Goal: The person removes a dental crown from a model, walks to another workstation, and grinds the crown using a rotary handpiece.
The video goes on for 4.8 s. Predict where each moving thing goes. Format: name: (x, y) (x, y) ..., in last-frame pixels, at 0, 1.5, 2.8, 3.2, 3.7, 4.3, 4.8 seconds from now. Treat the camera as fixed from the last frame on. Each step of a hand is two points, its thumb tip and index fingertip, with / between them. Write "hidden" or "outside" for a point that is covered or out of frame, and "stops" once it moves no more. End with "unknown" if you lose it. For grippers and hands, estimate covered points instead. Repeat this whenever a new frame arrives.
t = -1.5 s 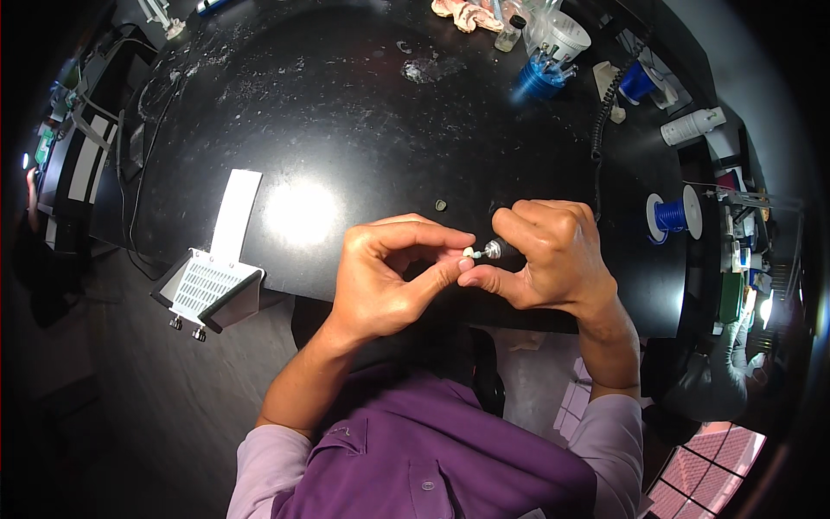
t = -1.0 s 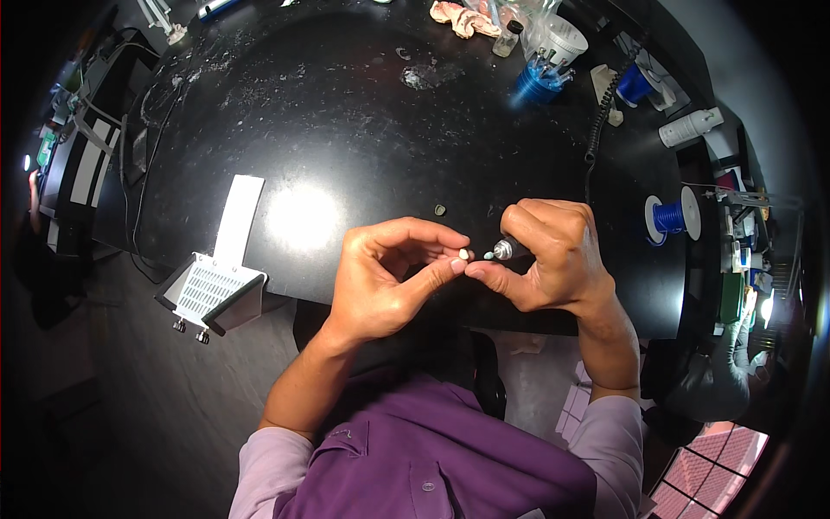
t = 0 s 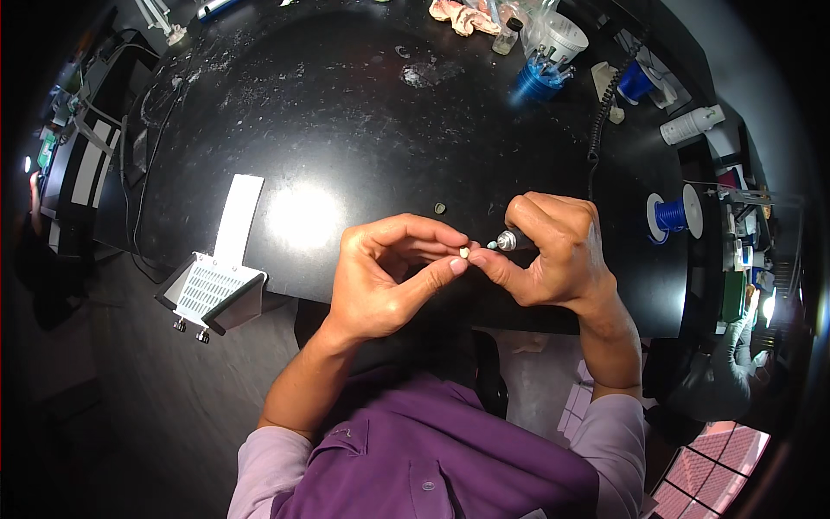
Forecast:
rotary handpiece with green bur: (516, 239) (513, 236) (508, 236) (500, 239) (499, 244) (510, 238) (508, 241)
right hand: (473, 254)/(528, 240) (470, 252)/(523, 238) (464, 261)/(522, 239) (457, 275)/(516, 240) (457, 275)/(514, 243) (473, 255)/(522, 239) (469, 267)/(525, 242)

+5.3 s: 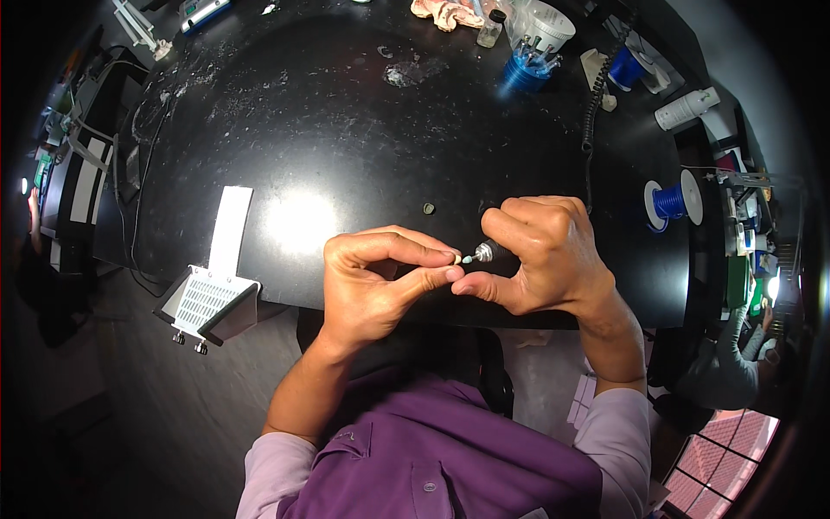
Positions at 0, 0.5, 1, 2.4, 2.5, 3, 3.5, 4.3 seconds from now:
left hand: (454, 271)/(447, 260) (452, 272)/(448, 261) (448, 266)/(442, 258) (452, 269)/(447, 260) (452, 269)/(448, 260) (449, 267)/(445, 256) (447, 262)/(448, 242) (450, 263)/(452, 243)
right hand: (449, 295)/(521, 248) (451, 298)/(519, 244) (448, 293)/(523, 245) (449, 293)/(519, 246) (450, 295)/(520, 247) (453, 292)/(517, 239) (461, 265)/(517, 237) (462, 263)/(519, 238)

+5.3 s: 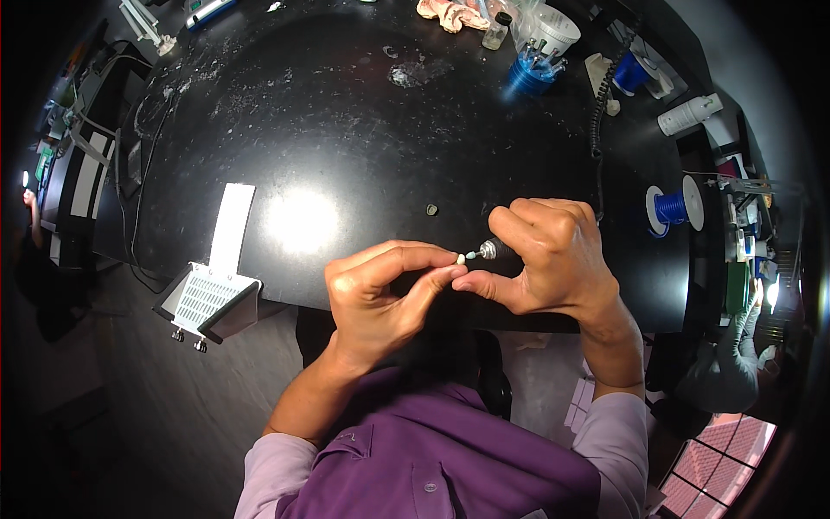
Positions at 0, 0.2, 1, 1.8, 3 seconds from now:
right hand: (455, 289)/(524, 246) (455, 288)/(525, 246) (456, 285)/(516, 246) (468, 266)/(520, 237) (465, 269)/(517, 240)

